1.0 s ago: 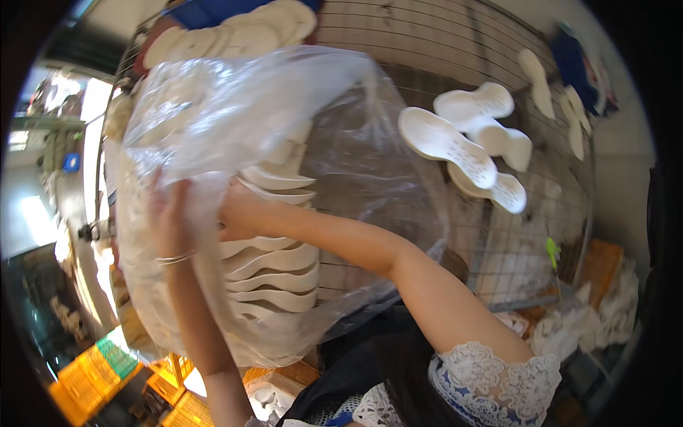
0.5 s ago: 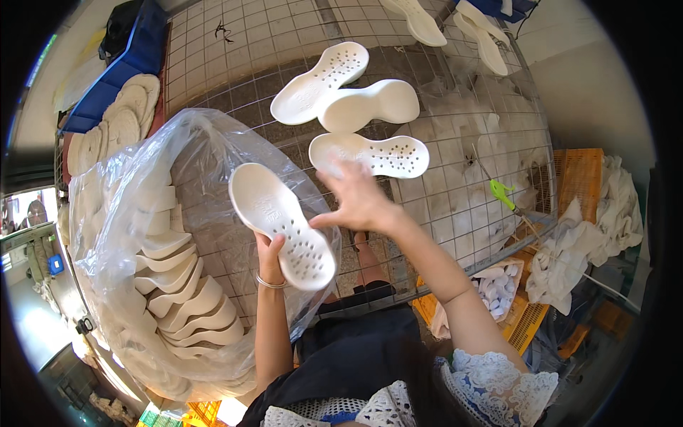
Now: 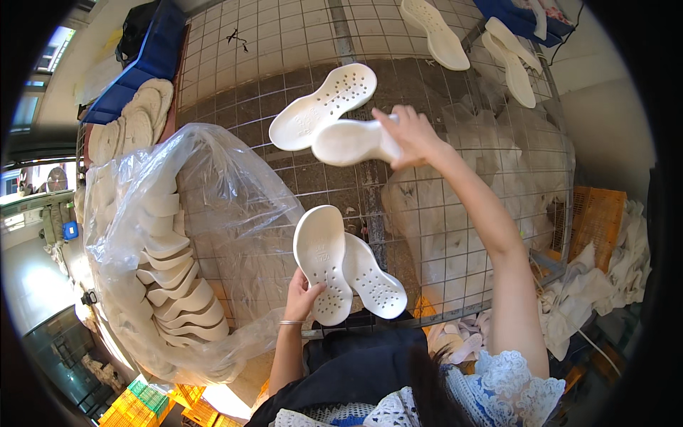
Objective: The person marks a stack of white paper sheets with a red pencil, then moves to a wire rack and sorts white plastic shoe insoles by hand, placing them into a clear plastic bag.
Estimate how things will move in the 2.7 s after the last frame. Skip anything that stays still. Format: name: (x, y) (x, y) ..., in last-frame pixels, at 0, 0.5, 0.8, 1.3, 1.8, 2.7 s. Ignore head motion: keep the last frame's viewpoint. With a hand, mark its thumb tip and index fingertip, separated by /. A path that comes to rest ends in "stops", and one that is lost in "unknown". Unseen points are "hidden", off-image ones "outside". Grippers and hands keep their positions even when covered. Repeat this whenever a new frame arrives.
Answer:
clear plastic bag of soles: (187, 251) (187, 251) (187, 251) (187, 251) (187, 251) (174, 259)
white plastic shoe sole: (324, 264) (290, 138) (337, 111) (281, 142) (192, 253) hidden
white plastic shoe sole: (322, 105) (311, 123) (357, 122) (316, 210) (212, 259) hidden
white plastic shoe sole: (361, 142) (390, 218) stops
white plastic shoe sole: (368, 276) (368, 276) (368, 276) (368, 276) (368, 276) (204, 281)
white plastic shoe sole: (435, 32) (435, 32) (438, 27) (361, 207) (242, 262) hidden
white plastic shoe sole: (510, 70) (510, 70) (510, 70) (510, 71) (266, 239) hidden
left hand: (319, 288)/(313, 265) (259, 149)/(286, 138) (313, 119)/(323, 116) (285, 185)/(302, 178) (227, 278)/(208, 260) (130, 242)/(120, 227)
right hand: (391, 174)/(376, 124) (329, 127)/(315, 92) (436, 51)/(446, 44) (498, 73)/(508, 71) (275, 244)/(273, 237) (174, 292)/(157, 229)

